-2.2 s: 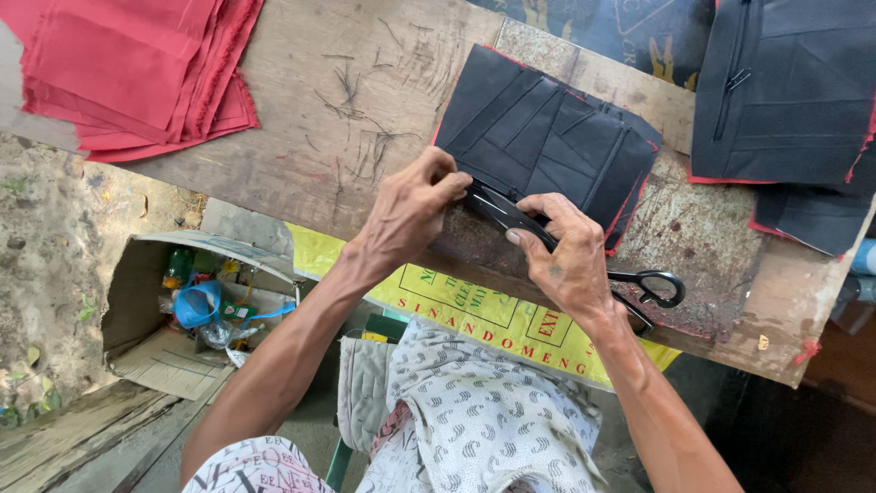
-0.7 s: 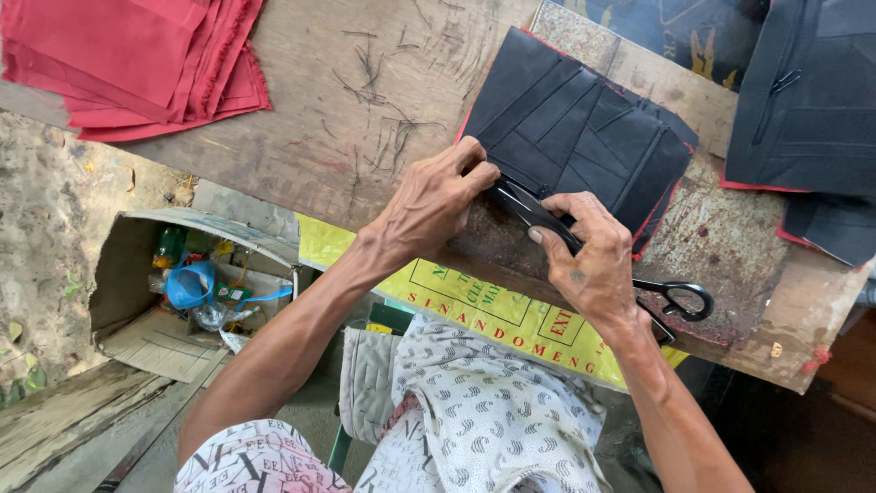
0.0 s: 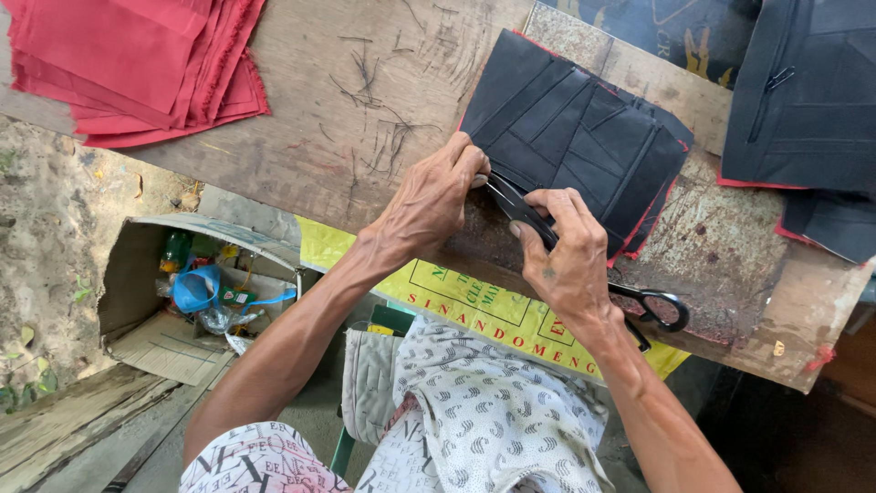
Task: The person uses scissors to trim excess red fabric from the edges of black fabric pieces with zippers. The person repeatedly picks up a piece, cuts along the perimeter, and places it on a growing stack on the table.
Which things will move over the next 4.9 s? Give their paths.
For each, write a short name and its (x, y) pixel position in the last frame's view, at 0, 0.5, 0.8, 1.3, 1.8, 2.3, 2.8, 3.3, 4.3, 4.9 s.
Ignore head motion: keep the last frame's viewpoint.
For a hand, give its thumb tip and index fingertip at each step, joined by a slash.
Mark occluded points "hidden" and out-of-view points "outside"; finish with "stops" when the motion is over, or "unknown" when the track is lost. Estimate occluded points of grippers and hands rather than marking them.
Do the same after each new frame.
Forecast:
black scissors: (575, 256) (575, 257) (573, 256) (581, 250) (590, 252) (590, 254) (593, 256) (585, 258) (575, 256) (709, 275)
left hand: (472, 184)/(476, 172) (468, 186)/(476, 173) (462, 182)/(470, 169) (442, 168)/(452, 143) (459, 179)/(464, 177) (449, 200)/(444, 192) (467, 186)/(466, 175) (462, 195)/(460, 185) (461, 197)/(450, 194) (380, 181)/(385, 171)
right hand: (520, 226)/(530, 200) (519, 226)/(529, 199) (525, 218)/(533, 198) (542, 237)/(558, 213) (540, 239)/(555, 213) (538, 238)/(552, 214) (535, 239)/(551, 213) (514, 231)/(523, 199) (508, 221)/(512, 200) (685, 226)/(701, 213)

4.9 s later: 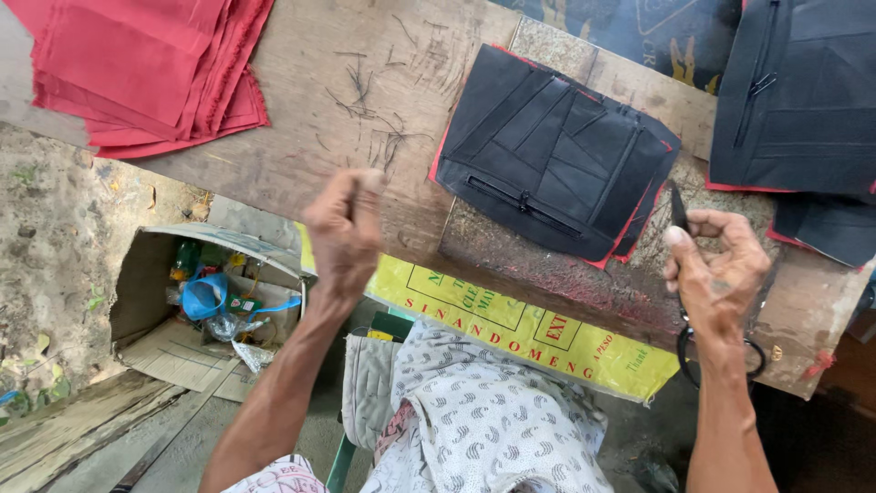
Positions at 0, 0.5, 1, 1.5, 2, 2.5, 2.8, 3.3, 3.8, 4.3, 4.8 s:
black scissors: (695, 274) (717, 283) (741, 307) (741, 307) (741, 307) (741, 307) (741, 307) (719, 284) (639, 275) (593, 258) (581, 262)
black zippered fabric panel with red lining: (553, 153) (553, 153) (553, 153) (547, 153) (547, 164) outside outside stops
left hand: (379, 186)/(384, 177) (421, 211)/(415, 188) (426, 116)/(369, 53) (449, 164)/(453, 145) (426, 180)/(423, 155) (391, 173)/(395, 200) (441, 182)/(440, 157) (482, 200)/(477, 188) (479, 200)/(480, 194) stops
right hand: (674, 229)/(688, 216) (681, 225)/(697, 207) (577, 236)/(646, 162) (572, 233)/(664, 140) (595, 206)/(672, 153) outside (716, 205)/(721, 178) (691, 248)/(703, 223) (583, 251)/(596, 228) (531, 237)/(536, 203) (526, 236)/(529, 209)

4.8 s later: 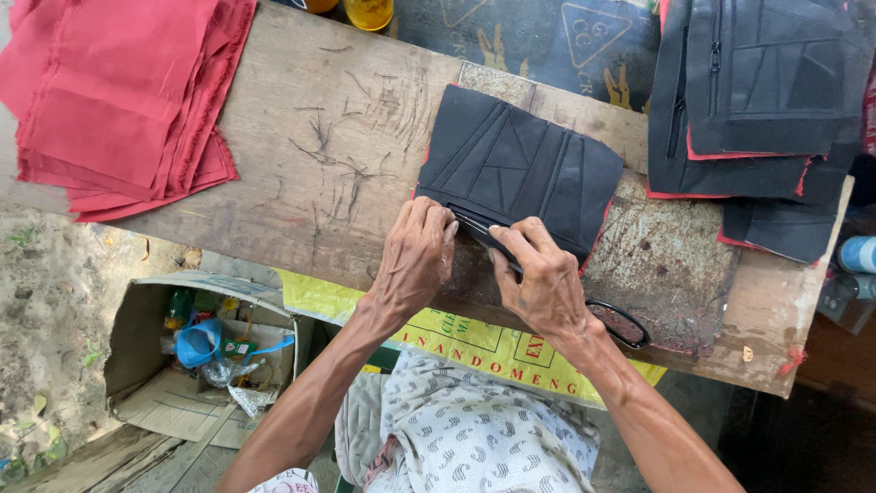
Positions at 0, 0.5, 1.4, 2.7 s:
black scissors: (543, 275) (552, 271) (538, 272) (651, 315)
left hand: (451, 229)/(448, 220) (432, 221)/(431, 208) (438, 216)/(431, 214) (374, 197)/(375, 190)
right hand: (497, 254)/(496, 229) (518, 255)/(522, 229) (480, 251)/(482, 222) (576, 172)/(608, 126)

